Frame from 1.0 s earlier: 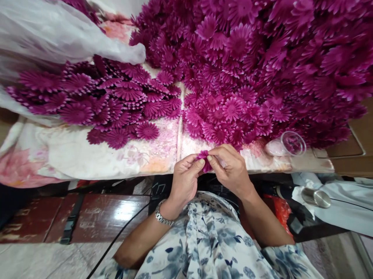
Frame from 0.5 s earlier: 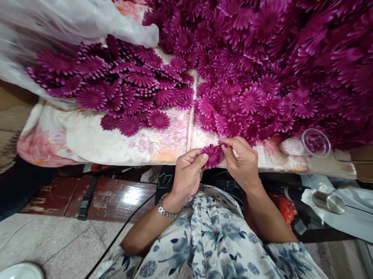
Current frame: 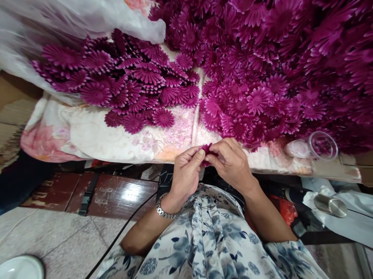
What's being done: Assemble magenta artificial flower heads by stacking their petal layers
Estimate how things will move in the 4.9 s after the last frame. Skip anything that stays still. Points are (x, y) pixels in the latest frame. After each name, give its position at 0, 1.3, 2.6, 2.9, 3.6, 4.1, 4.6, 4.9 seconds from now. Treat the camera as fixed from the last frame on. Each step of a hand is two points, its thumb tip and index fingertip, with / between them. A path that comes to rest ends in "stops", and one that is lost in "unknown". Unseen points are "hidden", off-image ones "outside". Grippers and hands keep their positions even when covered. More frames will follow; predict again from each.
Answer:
right hand: (211, 153)/(212, 152) (214, 150)/(213, 155) (235, 139)/(237, 130) (209, 152)/(215, 155) (215, 148)/(216, 143) (234, 136)/(230, 136) (207, 153)/(208, 156) (223, 145)/(216, 146)

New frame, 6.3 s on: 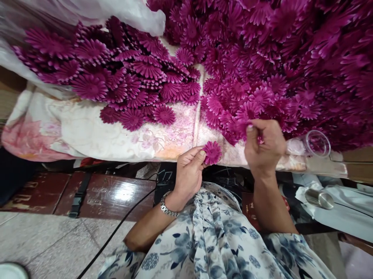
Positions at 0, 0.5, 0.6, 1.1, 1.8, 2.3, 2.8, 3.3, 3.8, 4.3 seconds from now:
stack of magenta petal layers: (212, 152) (210, 150) (211, 150) (212, 153) (209, 149) (213, 151) (210, 146) (222, 152) (216, 159) (214, 158)
left hand: (211, 150)/(211, 151) (210, 148)/(210, 155) (212, 149)/(212, 154) (214, 152)/(214, 149) (210, 148)/(209, 153) (215, 152)/(215, 150) (206, 148)/(213, 145) (221, 160)/(220, 147) (220, 156)/(217, 159) (218, 152)/(213, 168)
right hand: (251, 129)/(245, 126) (252, 137)/(251, 125) (226, 148)/(226, 143) (220, 150)/(219, 152) (255, 133)/(253, 129) (216, 150)/(216, 153) (210, 158)/(211, 143) (223, 157)/(221, 149) (222, 162)/(220, 149) (218, 165)/(222, 147)

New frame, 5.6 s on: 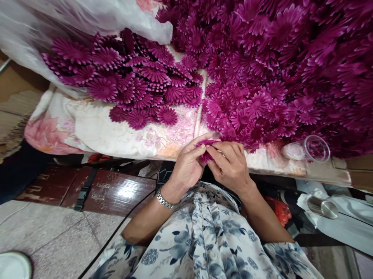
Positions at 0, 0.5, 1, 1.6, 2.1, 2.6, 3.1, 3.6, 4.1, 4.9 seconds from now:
stack of magenta petal layers: (206, 150) (208, 155) (203, 149) (205, 147) (207, 150) (196, 150) (198, 149) (203, 153) (200, 149) (201, 154)
left hand: (210, 146)/(212, 137) (212, 150)/(211, 139) (207, 145)/(205, 141) (212, 150)/(214, 139) (208, 148)/(208, 141) (195, 147)/(197, 141) (203, 148)/(201, 141) (203, 150)/(203, 146) (203, 148)/(199, 143) (208, 153)/(202, 143)
right hand: (211, 157)/(207, 149) (218, 145)/(215, 145) (236, 112)/(235, 109) (210, 148)/(208, 153) (220, 143)/(216, 146) (225, 143)/(224, 145) (235, 114)/(231, 109) (210, 148)/(211, 153) (242, 115)/(244, 103) (217, 154)/(211, 152)

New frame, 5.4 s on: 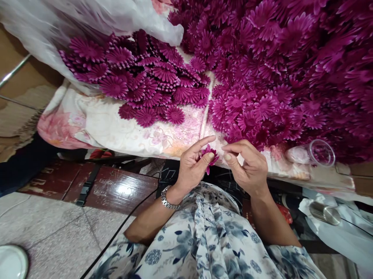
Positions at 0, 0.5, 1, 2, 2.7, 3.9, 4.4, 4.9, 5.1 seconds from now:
stack of magenta petal layers: (209, 157) (215, 161) (218, 157) (217, 152) (233, 141) (233, 148) (235, 148) (228, 153) (227, 153)
left hand: (217, 153)/(215, 139) (216, 158)/(216, 137) (218, 158)/(216, 140) (218, 148)/(217, 144) (233, 142)/(221, 128) (235, 149)/(226, 148) (242, 149)/(230, 152) (225, 145)/(221, 150) (229, 150)/(224, 150)
right hand: (223, 156)/(220, 152) (218, 161)/(216, 162) (270, 141)/(270, 142) (249, 111)/(248, 109) (230, 144)/(230, 140) (247, 150)/(237, 144) (241, 152)/(235, 148) (236, 151)/(234, 155) (235, 152)/(230, 153)

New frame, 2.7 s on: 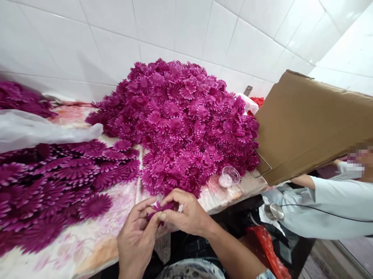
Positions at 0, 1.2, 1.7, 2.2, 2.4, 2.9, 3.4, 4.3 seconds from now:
stack of magenta petal layers: (163, 208) (164, 216) (166, 216) (164, 223) (162, 224) (153, 229) hidden hidden
left hand: (162, 211)/(152, 200) (167, 216)/(163, 216) (171, 213)/(167, 220) (158, 216)/(161, 221) (161, 221)/(161, 221) (153, 225)/(150, 239) (168, 177)/(169, 182) (166, 184)/(172, 185)
right hand: (157, 217)/(159, 210) (171, 215)/(166, 210) (168, 219)/(168, 215) (169, 218)/(172, 220) (167, 220)/(167, 221) (189, 202)/(186, 206) (200, 168)/(198, 160) (172, 183)/(162, 167)

